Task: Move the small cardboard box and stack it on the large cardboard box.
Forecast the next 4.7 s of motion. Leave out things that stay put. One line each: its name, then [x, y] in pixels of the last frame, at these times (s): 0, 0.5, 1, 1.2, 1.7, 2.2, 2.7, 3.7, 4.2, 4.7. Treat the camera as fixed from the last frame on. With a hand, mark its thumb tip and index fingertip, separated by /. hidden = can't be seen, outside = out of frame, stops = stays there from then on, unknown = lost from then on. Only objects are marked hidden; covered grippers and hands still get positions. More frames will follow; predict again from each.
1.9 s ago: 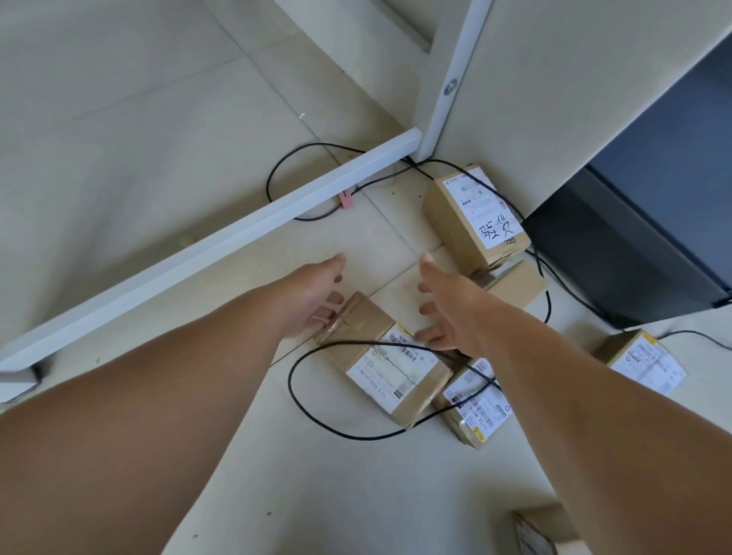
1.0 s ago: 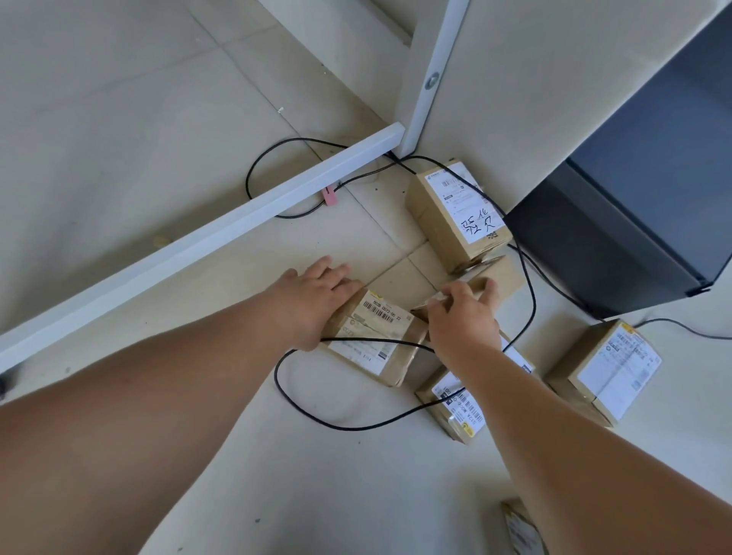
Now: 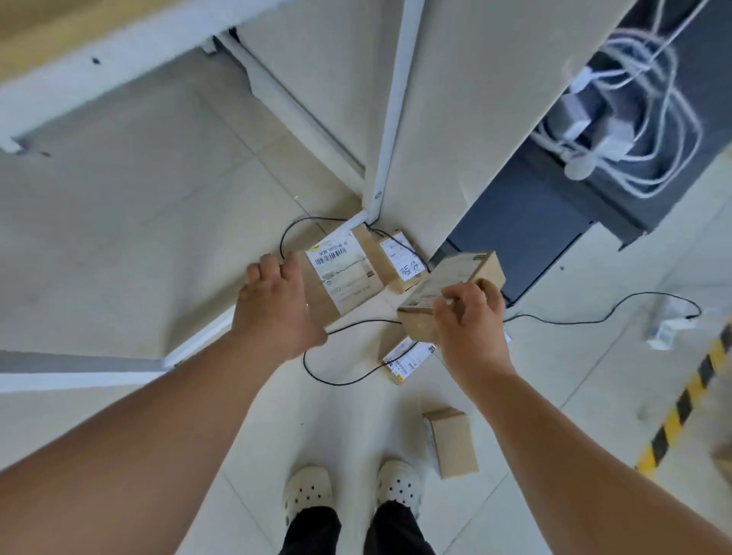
small flat cardboard box with crosswise label: [335, 275] hidden hidden hidden hidden hidden hidden outside outside outside

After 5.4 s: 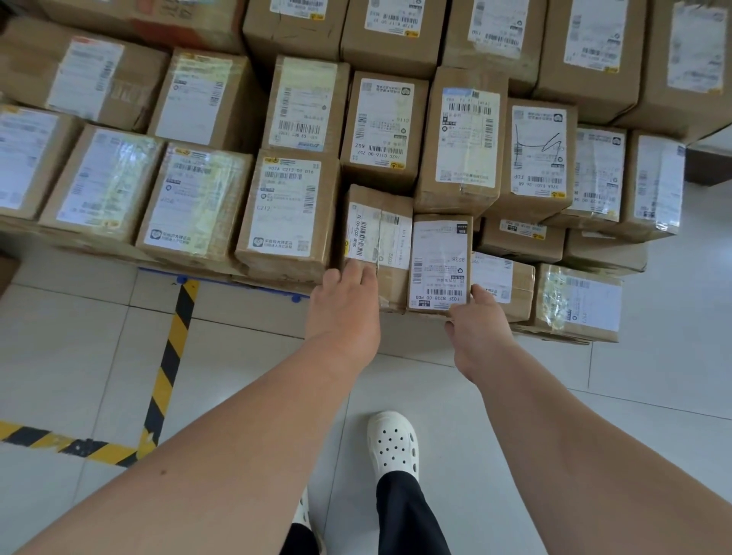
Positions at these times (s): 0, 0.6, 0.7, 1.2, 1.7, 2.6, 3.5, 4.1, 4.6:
left hand: [355, 311]/[368, 257] [331, 323]/[309, 214] [277, 335]/[243, 196] unknown
right hand: [452, 316]/[453, 289] [426, 320]/[433, 268] [393, 322]/[403, 247] unknown

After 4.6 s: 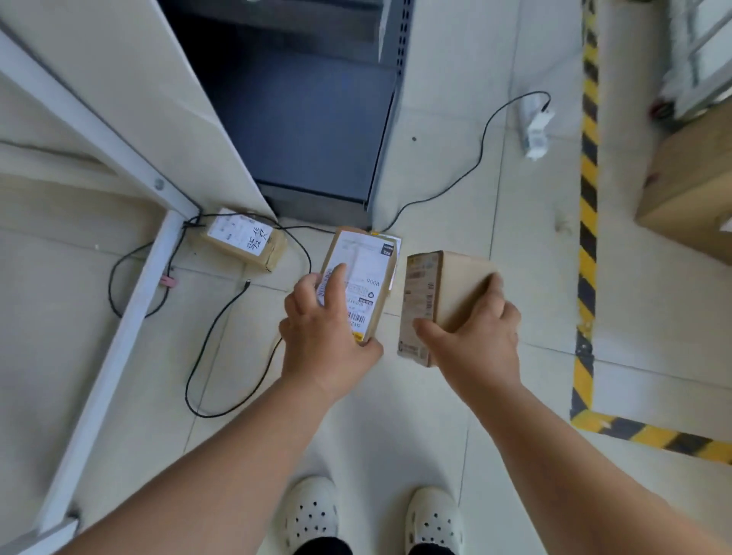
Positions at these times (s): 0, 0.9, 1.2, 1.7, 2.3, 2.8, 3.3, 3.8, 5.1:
small narrow cardboard box with white label: [358, 284] hidden hidden hidden hidden hidden hidden outside hidden
small wide cardboard box with white label: [444, 303] hidden hidden hidden hidden hidden hidden outside hidden

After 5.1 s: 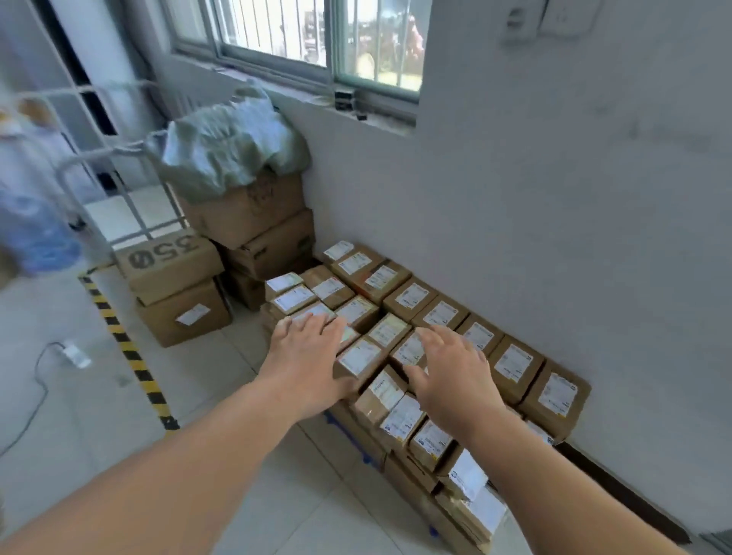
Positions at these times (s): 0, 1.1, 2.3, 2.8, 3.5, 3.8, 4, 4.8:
right hand: [406, 357]/[418, 319] outside outside outside outside outside outside outside

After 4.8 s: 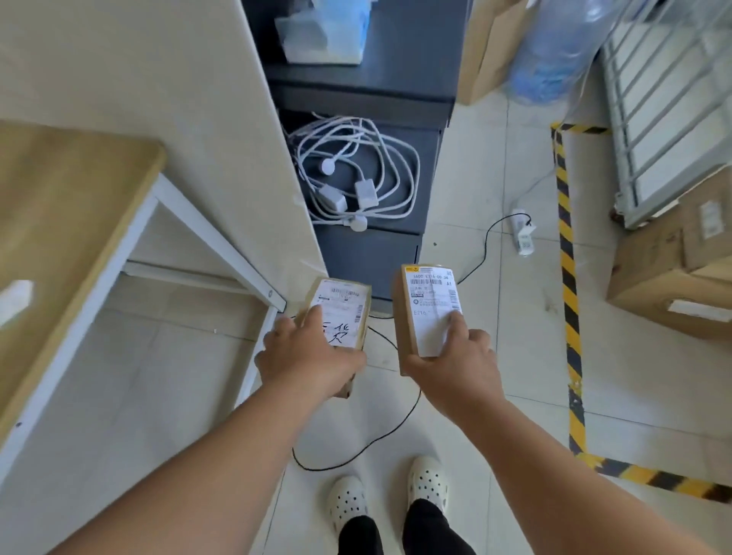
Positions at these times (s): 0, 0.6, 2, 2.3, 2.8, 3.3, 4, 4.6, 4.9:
small cardboard box with handwriting on label: [337, 323] outside hidden hidden hidden hidden outside outside outside
small cardboard box with yellow-cornered label: [428, 314] outside hidden hidden hidden hidden outside outside outside
left hand: [355, 353]/[318, 308] outside unknown
right hand: [407, 355]/[447, 314] outside unknown

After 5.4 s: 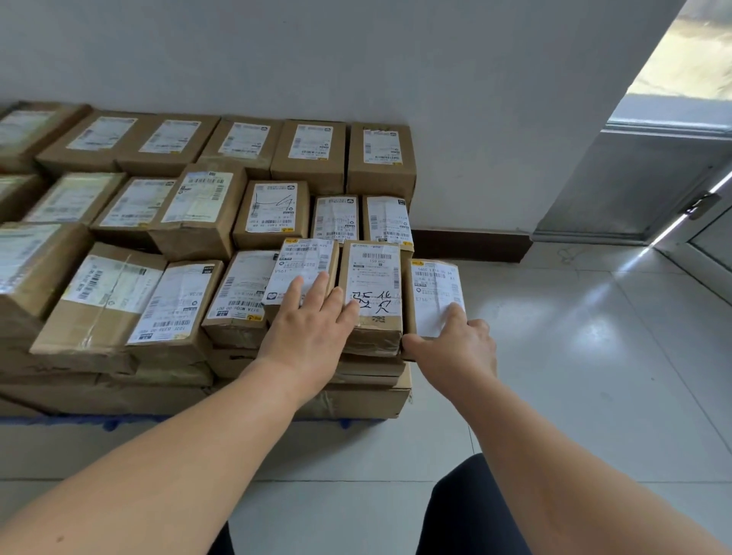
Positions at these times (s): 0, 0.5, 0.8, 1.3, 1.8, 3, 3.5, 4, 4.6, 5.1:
small flat cardboard box with crosswise label: [101, 303] [101, 303] [101, 303] [101, 303] [101, 303] [101, 303] [101, 303] [101, 303] [126, 299] [126, 292]
small cardboard box with yellow-cornered label: [435, 301] [427, 305] [450, 309] [440, 292] [426, 217] [223, 179] [164, 234] [175, 277] [178, 267] [183, 258]
left hand: [332, 320]/[359, 283] [324, 333]/[351, 294] [333, 335]/[351, 301] [372, 341]/[367, 293] [350, 249]/[324, 214] [211, 180]/[223, 197] [127, 226]/[166, 246] [69, 256]/[124, 254] [120, 357]/[88, 308] [124, 351]/[90, 317]
right hand: [410, 333]/[445, 310] [401, 338]/[436, 316] [431, 340]/[462, 321] [424, 327]/[454, 301] [402, 259]/[451, 217] [260, 181]/[298, 179] [101, 282]/[144, 200] [121, 303]/[182, 243] [141, 311]/[181, 240] [147, 304]/[189, 232]

